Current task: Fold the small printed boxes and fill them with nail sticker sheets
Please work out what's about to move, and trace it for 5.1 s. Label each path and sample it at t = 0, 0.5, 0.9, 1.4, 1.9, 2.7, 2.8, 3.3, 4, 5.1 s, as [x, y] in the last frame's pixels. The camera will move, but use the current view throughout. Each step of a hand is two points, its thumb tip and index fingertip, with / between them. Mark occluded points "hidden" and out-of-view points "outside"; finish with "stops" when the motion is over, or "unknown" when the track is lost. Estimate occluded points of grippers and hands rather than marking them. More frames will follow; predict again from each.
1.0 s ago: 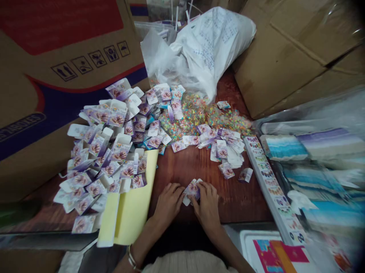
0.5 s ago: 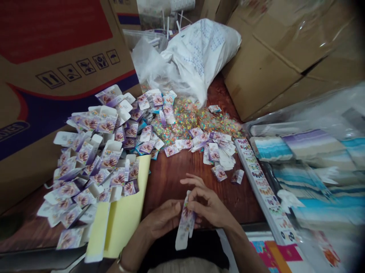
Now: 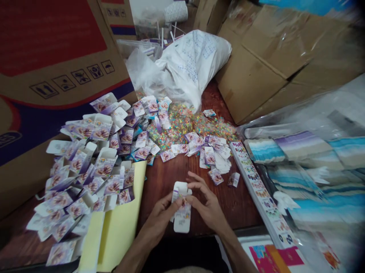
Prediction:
small purple and white printed box: [182, 208] [175, 197] [172, 195] [172, 184] [161, 182] [157, 180] [158, 180] [161, 182] [160, 184] [144, 178]
left hand: [183, 198]/[187, 196] [168, 185]/[170, 182] [164, 184]/[168, 185] [172, 195]/[164, 174] [162, 192]/[156, 176] [155, 190]/[150, 175] [155, 191]/[152, 174] [159, 190]/[155, 174] [160, 190]/[156, 171] [143, 183]/[140, 164]
right hand: [188, 197]/[186, 190] [182, 195]/[181, 179] [178, 198]/[176, 182] [181, 182]/[179, 176] [165, 183]/[161, 179] [158, 180]/[156, 173] [160, 177]/[160, 171] [163, 175]/[160, 172] [165, 175]/[163, 171] [154, 195]/[150, 175]

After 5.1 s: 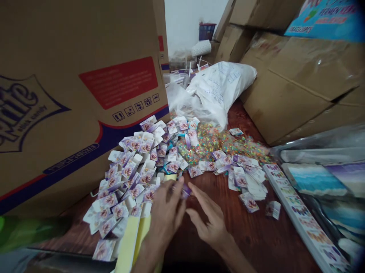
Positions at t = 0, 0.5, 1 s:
right hand: [191, 209]/[192, 188] [231, 222]/[225, 206] outside/[361, 213]

